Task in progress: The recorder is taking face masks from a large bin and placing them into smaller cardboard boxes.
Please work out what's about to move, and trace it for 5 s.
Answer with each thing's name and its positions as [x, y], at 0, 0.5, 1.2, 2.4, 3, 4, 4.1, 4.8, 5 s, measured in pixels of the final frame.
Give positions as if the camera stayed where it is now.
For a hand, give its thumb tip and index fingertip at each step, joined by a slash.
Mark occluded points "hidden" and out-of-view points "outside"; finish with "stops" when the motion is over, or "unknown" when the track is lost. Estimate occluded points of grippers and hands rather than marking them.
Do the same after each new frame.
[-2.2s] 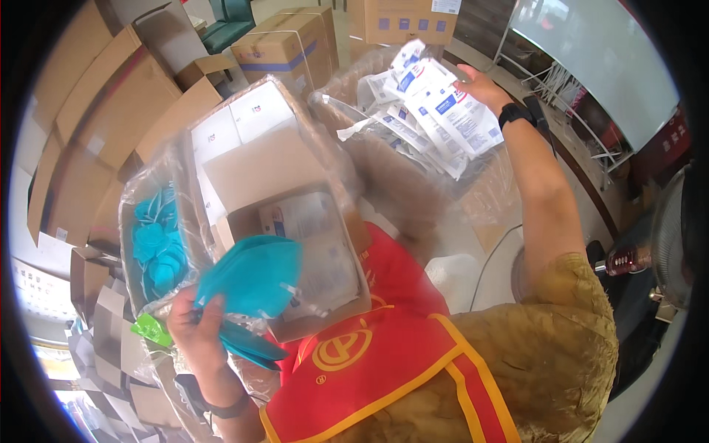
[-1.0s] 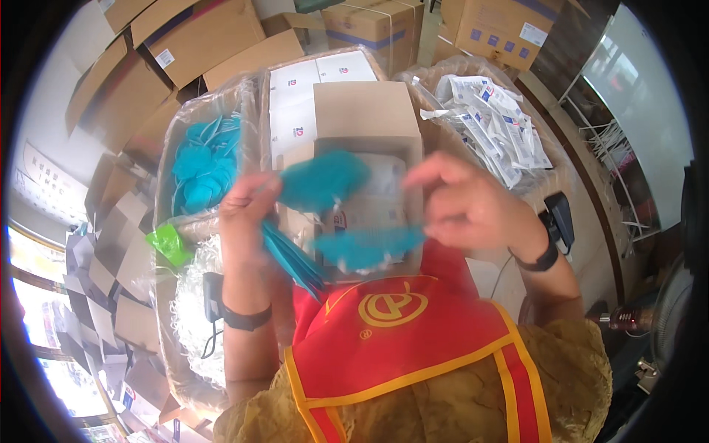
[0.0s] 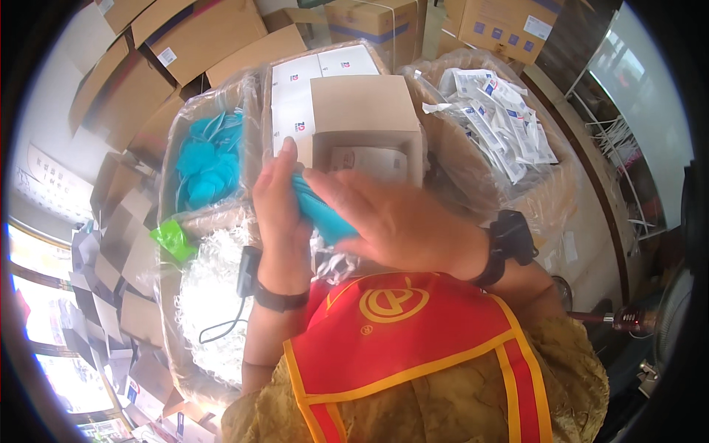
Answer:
stack of teal face masks: [321, 213] [372, 265] [334, 132] [361, 299] [380, 292] [269, 274] [249, 257] [346, 310] [357, 314]
left hand: [284, 146]/[295, 159] [334, 222]/[339, 220] [333, 162]/[326, 131] [344, 276]/[359, 251] [325, 286]/[351, 258] [237, 262]/[230, 243] [227, 256]/[222, 238] [306, 286]/[325, 265] [315, 284]/[339, 268]
right hand: [347, 241]/[317, 167] [394, 272]/[376, 227] [390, 180]/[365, 112] [396, 238]/[395, 229] [398, 235]/[400, 228] [524, 277]/[535, 271] [526, 272]/[539, 267] [400, 196]/[387, 194] [377, 251]/[346, 232]

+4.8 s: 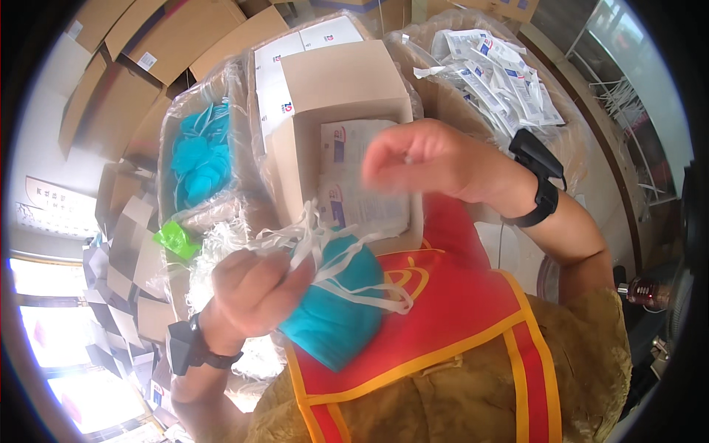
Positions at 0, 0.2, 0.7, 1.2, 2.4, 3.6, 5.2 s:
stack of teal face masks: [336, 305] [347, 309] [360, 306] [362, 305] [367, 296] [283, 272] [214, 255]
white elastic mask straps: hidden hidden hidden hidden hidden [463, 190] [349, 226]
left hand: [293, 282]/[306, 261] [302, 279]/[321, 262] [315, 275]/[334, 259] [314, 276]/[335, 254] [315, 261]/[330, 239] [249, 259]/[242, 242] [200, 236]/[206, 197]
right hand: [381, 175]/[368, 174] [363, 238]/[327, 221] [368, 244]/[349, 252] [365, 244]/[347, 235] [357, 245]/[358, 250] [446, 151]/[452, 190] [377, 223]/[392, 240]

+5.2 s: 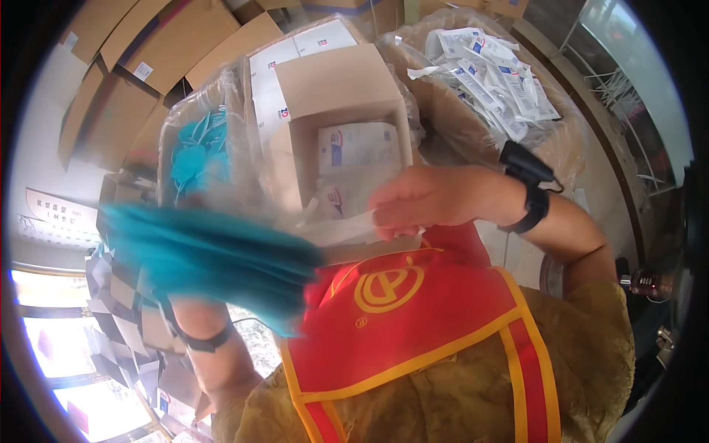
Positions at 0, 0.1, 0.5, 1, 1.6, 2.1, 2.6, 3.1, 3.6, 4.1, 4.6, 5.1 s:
stack of teal face masks: [216, 260] [325, 292] [288, 297] [350, 288] [277, 257] [227, 225] [184, 243] [180, 244] [225, 179] [147, 189] [203, 154] [154, 167]
white elastic mask straps: [346, 229] [354, 235] [392, 262] [400, 253] [385, 245] [416, 219] [448, 190] [394, 196] [341, 202] [295, 209] [321, 257] [296, 247]
left hand: [202, 243]/[207, 205] [292, 282]/[285, 229] [263, 285]/[243, 274] [297, 276]/[299, 258] [255, 248]/[240, 234] [208, 250]/[195, 241] [187, 238]/[192, 222] [218, 225]/[226, 201] [209, 191]/[228, 156] [151, 194]/[165, 153] [197, 167]/[222, 142] [153, 174]/[176, 149]
right hand: [373, 225]/[389, 242] [371, 228]/[390, 238] [481, 270]/[492, 259] [430, 258]/[448, 264] [486, 261]/[501, 252] [572, 212]/[575, 210] [424, 159]/[424, 189] [316, 184]/[318, 208] [284, 217]/[293, 246] [333, 216]/[336, 232] [349, 283]/[333, 290] [336, 275]/[343, 299]

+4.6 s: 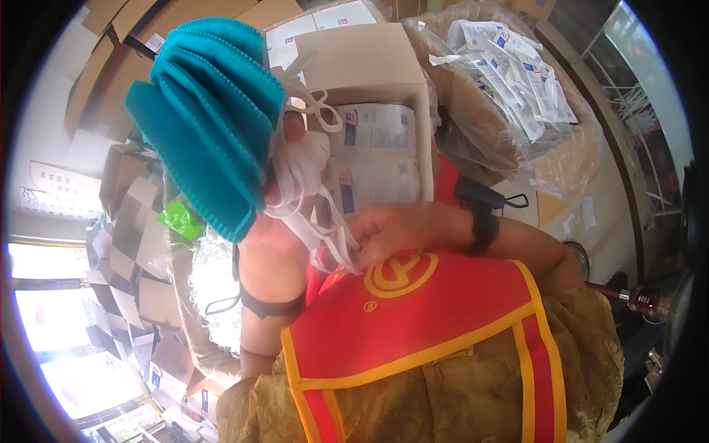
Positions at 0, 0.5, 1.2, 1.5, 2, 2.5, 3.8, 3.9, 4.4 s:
stack of teal face masks: [211, 122] [156, 136] [311, 274] [280, 274] [175, 216] [262, 204] [391, 96] [389, 96] [373, 126]
white elastic mask straps: [332, 241] [306, 228] [379, 238] [413, 267] hidden hidden hidden hidden hidden
left hand: [202, 136]/[233, 110] [154, 144]/[181, 117] [289, 272]/[279, 245] [241, 260]/[239, 234] [162, 226]/[152, 215] [247, 207]/[231, 187] [281, 203]/[270, 172] [280, 198]/[265, 163] [326, 176]/[342, 127]
right hand: [357, 270]/[340, 276] [346, 261]/[351, 287] [433, 255]/[447, 262] [511, 292]/[522, 283] [558, 209]/[554, 223] [533, 227]/[526, 229] [424, 73]/[412, 56] [418, 72]/[405, 57] [413, 97]/[377, 108]

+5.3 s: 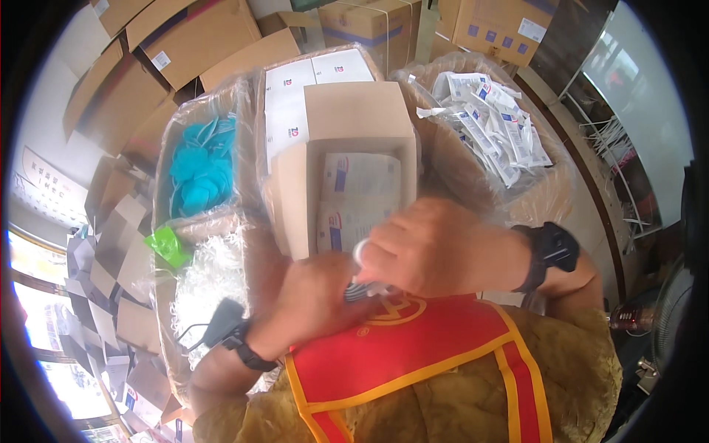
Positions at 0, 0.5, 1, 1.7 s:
stack of teal face masks: [357, 291] [336, 355] [298, 203] [331, 230]
left hand: [376, 304]/[365, 284] [296, 397]/[283, 393] [299, 254]/[280, 245] [314, 267]/[303, 244]
right hand: [375, 284]/[394, 268] [477, 372]/[494, 350] [400, 198]/[387, 201] [389, 286]/[391, 277]

